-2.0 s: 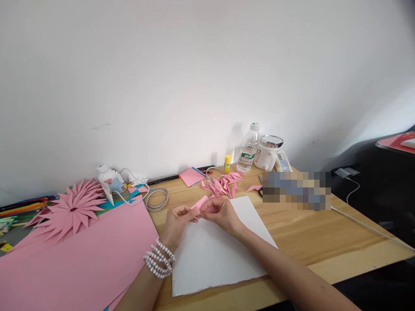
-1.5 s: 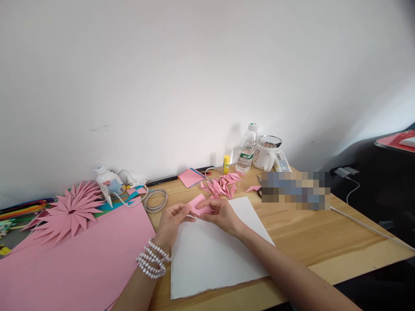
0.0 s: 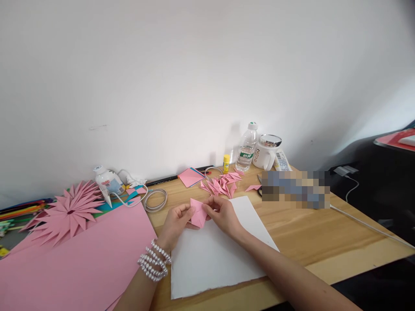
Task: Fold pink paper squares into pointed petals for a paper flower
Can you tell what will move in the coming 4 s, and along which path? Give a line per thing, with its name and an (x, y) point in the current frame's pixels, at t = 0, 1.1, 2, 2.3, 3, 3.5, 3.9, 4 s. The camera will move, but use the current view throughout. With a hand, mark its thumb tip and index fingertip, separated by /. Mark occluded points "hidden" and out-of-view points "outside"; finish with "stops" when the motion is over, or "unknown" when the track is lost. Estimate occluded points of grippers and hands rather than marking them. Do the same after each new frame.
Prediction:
left hand: (197, 209)/(202, 210) (200, 212)/(200, 220) (204, 216)/(203, 221) (207, 221)/(206, 223) (204, 215)/(208, 222) (203, 214)/(208, 223) (203, 214)/(208, 225) (204, 213)/(209, 228)

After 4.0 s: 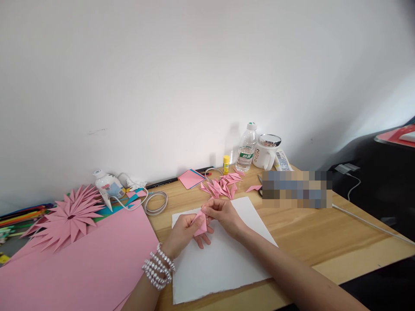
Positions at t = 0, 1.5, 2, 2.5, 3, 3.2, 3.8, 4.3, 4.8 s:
left hand: (204, 215)/(210, 229) (202, 219)/(208, 227) (206, 226)/(209, 226) (207, 227)/(210, 229) (208, 223)/(203, 227) (208, 223)/(205, 228) (209, 221)/(205, 227) (208, 226)/(204, 226) (205, 223)/(200, 223)
right hand: (204, 208)/(206, 213) (204, 216)/(202, 209) (201, 216)/(202, 211) (203, 214)/(202, 213) (202, 209)/(206, 213) (202, 210)/(204, 213) (202, 216)/(204, 215) (200, 213)/(205, 214) (203, 218)/(200, 215)

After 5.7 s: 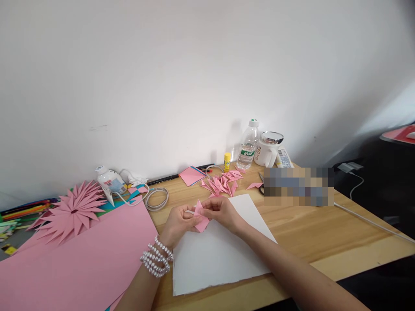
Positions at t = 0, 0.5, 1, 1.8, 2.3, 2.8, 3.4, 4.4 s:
folded pink paper: (201, 218) (202, 223) (203, 224) (200, 219) (196, 215) (194, 214) (194, 212) (196, 211)
left hand: (204, 219)/(201, 213) (207, 222)/(203, 210) (207, 225)/(207, 210) (204, 217)/(201, 204) (200, 215)/(194, 205) (198, 212)/(190, 207) (198, 210)/(196, 210) (199, 209)/(197, 217)
right hand: (200, 212)/(199, 212) (198, 212)/(205, 216) (203, 207)/(204, 215) (199, 212)/(203, 217) (198, 211)/(201, 218) (197, 212)/(200, 217) (200, 209)/(202, 203) (201, 208)/(205, 205)

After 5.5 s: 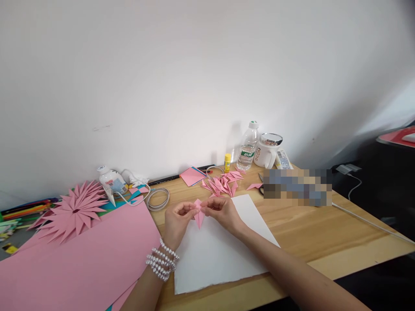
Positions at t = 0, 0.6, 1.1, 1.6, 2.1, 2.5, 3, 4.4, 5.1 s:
folded pink paper: (198, 213) (198, 212) (199, 214) (199, 215) (199, 218) (200, 214) (202, 213) (194, 204) (197, 205)

